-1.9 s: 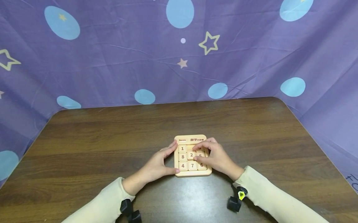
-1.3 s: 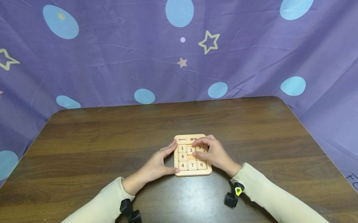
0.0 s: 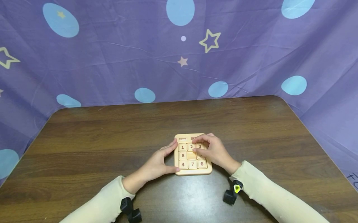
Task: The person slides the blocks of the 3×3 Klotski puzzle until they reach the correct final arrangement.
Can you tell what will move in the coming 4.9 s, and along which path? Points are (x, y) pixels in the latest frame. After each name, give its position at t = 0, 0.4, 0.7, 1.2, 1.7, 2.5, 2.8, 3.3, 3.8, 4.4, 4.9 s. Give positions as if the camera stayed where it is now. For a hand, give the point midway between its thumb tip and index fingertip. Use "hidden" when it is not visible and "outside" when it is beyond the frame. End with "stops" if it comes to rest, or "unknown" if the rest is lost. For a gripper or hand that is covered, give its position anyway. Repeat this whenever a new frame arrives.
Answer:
wooden number 7 tile: (192, 164) (192, 164) (192, 164) (192, 164) (193, 164) (192, 159) (192, 157) (192, 155) (192, 155) (192, 155) hidden
right hand: (189, 147) (191, 151) (192, 155) (191, 162) (190, 163) (190, 159) (190, 157) (189, 155) (189, 155) (189, 155) (186, 159)

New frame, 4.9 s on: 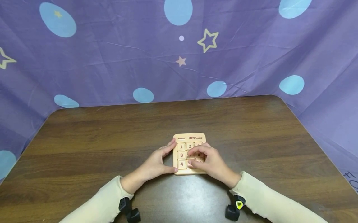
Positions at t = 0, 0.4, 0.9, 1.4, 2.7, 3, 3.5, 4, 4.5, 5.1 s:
wooden number 4 tile: (182, 164) (182, 164) (182, 164) (182, 164) (182, 164) (182, 164) (183, 164) (190, 164) stops
right hand: (184, 159) (178, 162) (175, 163) (174, 164) (174, 165) (174, 165) (175, 166) (182, 165) (183, 165) (182, 159)

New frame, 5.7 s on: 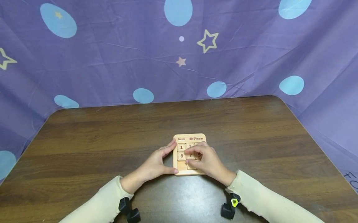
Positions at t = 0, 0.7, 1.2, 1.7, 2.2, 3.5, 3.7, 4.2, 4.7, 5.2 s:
wooden number 7 tile: (191, 155) (191, 155) (191, 155) (191, 155) (191, 156) (187, 155) (186, 156) (182, 156) stops
wooden number 8 tile: (182, 156) (182, 161) (182, 165) stops
right hand: (181, 158) (182, 162) (181, 165) (188, 157) (190, 156) (188, 155) (187, 155) (184, 156) (183, 156) (187, 164)

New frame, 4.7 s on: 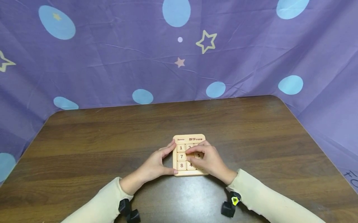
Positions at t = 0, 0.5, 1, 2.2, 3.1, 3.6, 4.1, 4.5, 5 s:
wooden number 4 tile: (191, 165) (191, 165) (190, 163) (190, 157) stops
right hand: (183, 157) (187, 165) (187, 164) (186, 156) (185, 156) (178, 163) (175, 164) stops

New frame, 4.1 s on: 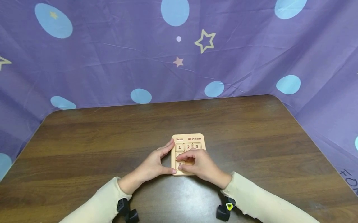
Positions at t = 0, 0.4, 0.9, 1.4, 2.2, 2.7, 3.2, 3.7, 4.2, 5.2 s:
wooden number 8 tile: (180, 165) (180, 165) (180, 165) (180, 164) (181, 165) (186, 165) (190, 164) stops
right hand: (174, 164) (173, 164) (172, 164) (172, 165) (172, 167) (178, 166) (182, 166) (182, 165) (180, 159) (179, 155)

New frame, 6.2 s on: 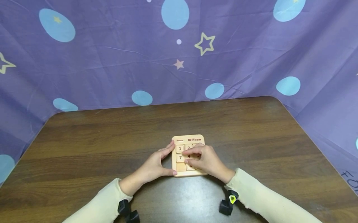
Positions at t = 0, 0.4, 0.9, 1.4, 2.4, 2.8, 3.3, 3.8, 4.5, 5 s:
wooden number 7 tile: (180, 158) (181, 160) (181, 163) (181, 165) stops
right hand: (180, 158) (180, 160) (180, 162) (180, 164) (187, 157) (191, 156) (191, 156) (190, 156) (187, 156) (185, 157)

